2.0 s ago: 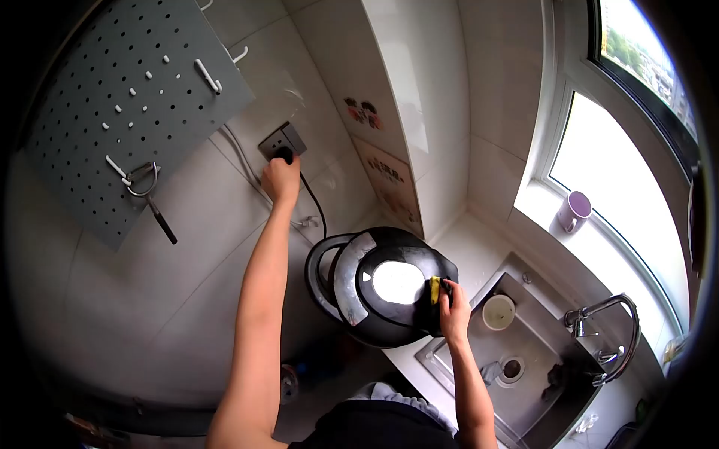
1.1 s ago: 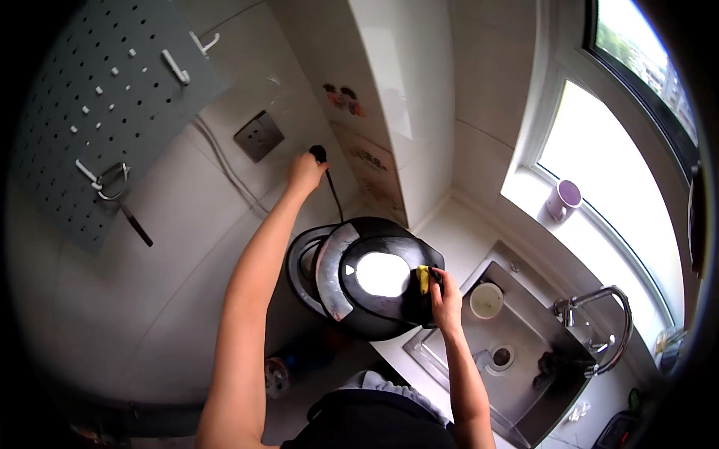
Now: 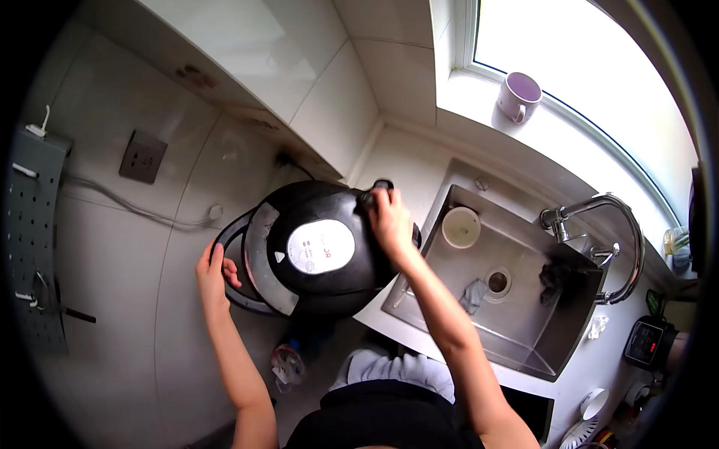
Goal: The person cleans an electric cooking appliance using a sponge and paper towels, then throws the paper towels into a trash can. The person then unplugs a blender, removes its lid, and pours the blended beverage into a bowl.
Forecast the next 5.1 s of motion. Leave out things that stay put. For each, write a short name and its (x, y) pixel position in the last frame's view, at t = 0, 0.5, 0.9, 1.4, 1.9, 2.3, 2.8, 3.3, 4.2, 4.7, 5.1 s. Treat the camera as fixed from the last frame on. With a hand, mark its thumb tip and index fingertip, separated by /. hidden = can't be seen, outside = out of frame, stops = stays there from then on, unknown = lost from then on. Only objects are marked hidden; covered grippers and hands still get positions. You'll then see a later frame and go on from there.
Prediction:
yellow and gray cleaning cloth: (379, 195) (368, 186) (370, 187) (330, 179) (334, 178) (335, 181) (350, 213) (379, 220) (410, 257) (463, 286) (458, 285)
left hand: (219, 243)/(221, 236) (217, 243)/(221, 235) (217, 244)/(222, 236) (217, 244)/(223, 236) (216, 245)/(222, 238) (218, 244)/(223, 237) (219, 243)/(224, 238) (219, 243)/(221, 238) (217, 243)/(217, 241) (457, 292)/(457, 274) (461, 300)/(457, 299)
right hand: (372, 207)/(376, 192) (365, 192)/(374, 175) (367, 185)/(374, 179) (319, 183)/(331, 179) (330, 181)/(339, 177) (325, 187)/(335, 182) (344, 224)/(349, 209) (376, 226)/(385, 211) (407, 263)/(414, 249) (483, 281)/(470, 271) (468, 317)/(489, 282)

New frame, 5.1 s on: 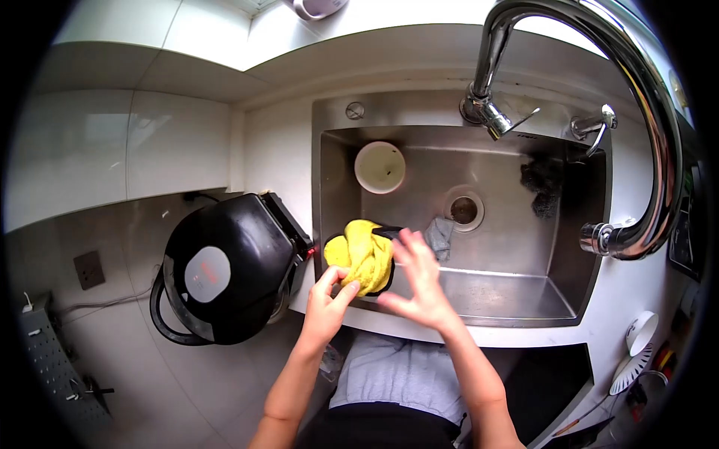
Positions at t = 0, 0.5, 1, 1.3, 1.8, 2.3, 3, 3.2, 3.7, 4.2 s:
yellow and gray cleaning cloth: (362, 257) (388, 284) (407, 288) (569, 307) (586, 311) stops
crumpled white paper towel: (620, 240) (620, 240) (620, 240) (620, 240) (620, 240) (408, 218) (270, 199) (280, 211) (285, 223) (292, 234)
left hand: (356, 281)/(353, 280) (349, 261)/(355, 257) (363, 272)/(369, 266) (410, 279)/(419, 275) (413, 296)/(419, 293) (289, 274)/(286, 264) (268, 262)/(260, 242) (267, 261)/(261, 242) unknown
right hand: (381, 298)/(393, 243) (384, 296)/(389, 258) (407, 285)/(409, 258) (573, 310)/(589, 286) (618, 258)/(631, 248) (414, 238)/(411, 222) (278, 213)/(276, 209) (289, 227)/(288, 221) (291, 230)/(290, 226) (296, 242)/(298, 239)

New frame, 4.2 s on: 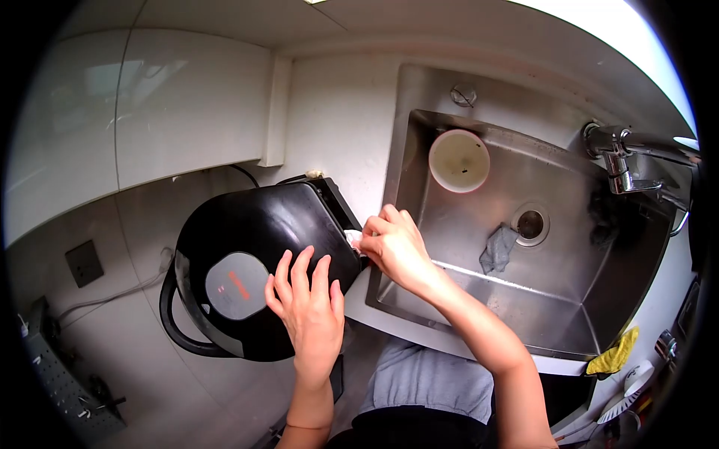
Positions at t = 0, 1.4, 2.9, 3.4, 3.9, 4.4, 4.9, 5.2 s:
crumpled white paper towel: (354, 239) (427, 283) (437, 268) (442, 281) (441, 283) (452, 283) (451, 282) (459, 275)
left hand: (334, 285)/(325, 260) (400, 281)/(408, 263) (413, 310)/(436, 275) (427, 283)/(428, 275) (424, 281)/(423, 280) (432, 291)/(434, 286) (446, 295)/(438, 270) (449, 290)/(436, 264)
right hand: (361, 252)/(363, 247) (434, 274)/(422, 272) (438, 281)/(437, 275) (451, 289)/(445, 277) (454, 304)/(468, 296) (453, 299)/(461, 294) (462, 296)/(465, 291) (473, 285)/(476, 281)

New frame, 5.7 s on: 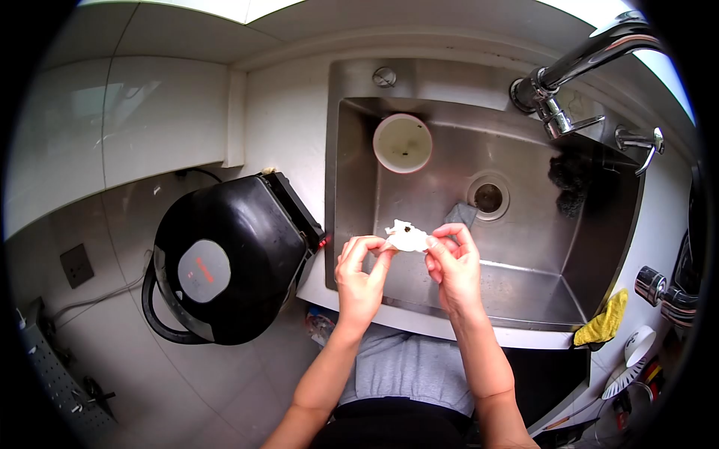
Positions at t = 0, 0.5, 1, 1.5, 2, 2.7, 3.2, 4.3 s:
crumpled white paper towel: (407, 238) (388, 245) (392, 253) (364, 243) (303, 215) (308, 228) (313, 235) (310, 229)
left hand: (391, 250)/(383, 244) (378, 251)/(383, 246) (391, 262)/(387, 248) (352, 262)/(352, 249) (282, 257)/(270, 232) (284, 260)/(275, 235) (285, 257)/(281, 233) (285, 253)/(283, 231)
right hand: (431, 238)/(436, 231) (397, 261)/(405, 230) (407, 259)/(405, 249) (377, 244)/(375, 231) (316, 221)/(307, 210) (318, 236)/(310, 216) (325, 238)/(315, 227) (314, 230)/(311, 224)

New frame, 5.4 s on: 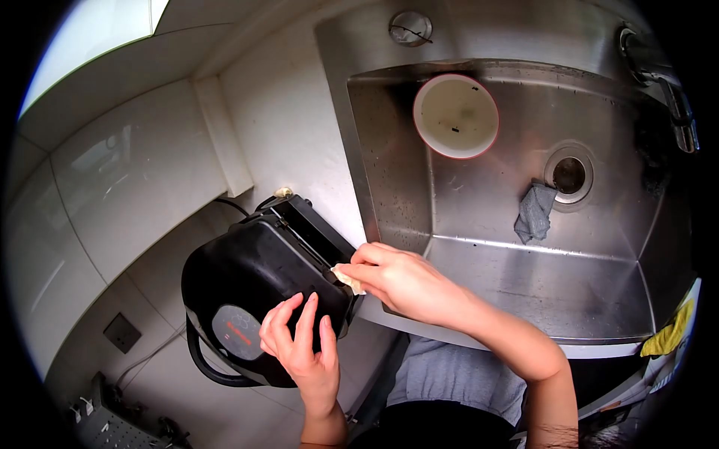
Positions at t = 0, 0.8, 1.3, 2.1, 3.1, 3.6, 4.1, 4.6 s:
crumpled white paper towel: (348, 280) (339, 273) (341, 267) (337, 269) (348, 276) (393, 319) (386, 393) (359, 411)
left hand: (328, 321)/(316, 299) (326, 315)/(317, 291) (326, 316)/(315, 292) (327, 316)/(315, 290) (322, 317)/(312, 290) (337, 342)/(323, 316) (329, 422)/(316, 413) (320, 428)/(313, 426)
right hand: (363, 284)/(349, 274) (352, 280)/(356, 275) (356, 265)/(351, 259) (348, 267)/(349, 261) (360, 274)/(356, 271) (408, 329)/(390, 309) (396, 397)/(402, 385) (356, 411)/(359, 407)

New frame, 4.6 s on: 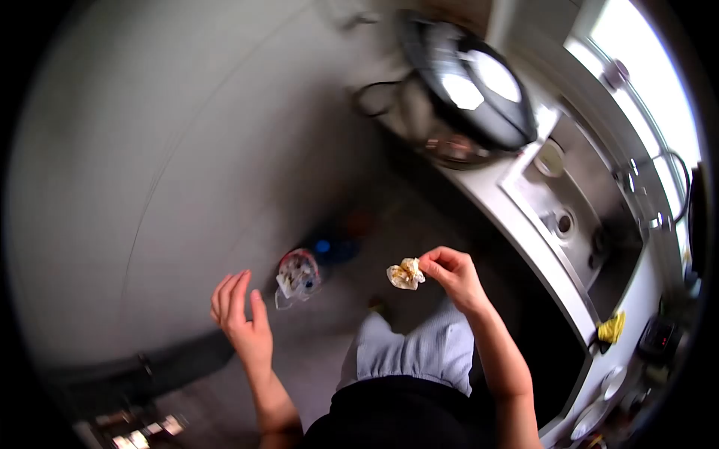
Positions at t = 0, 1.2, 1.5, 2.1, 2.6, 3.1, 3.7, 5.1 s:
left hand: (254, 294)/(247, 276) (261, 354)/(258, 350) (282, 328)/(285, 324) unknown
right hand: (420, 263)/(416, 264) (285, 290)/(286, 289) (327, 291)/(320, 288) unknown

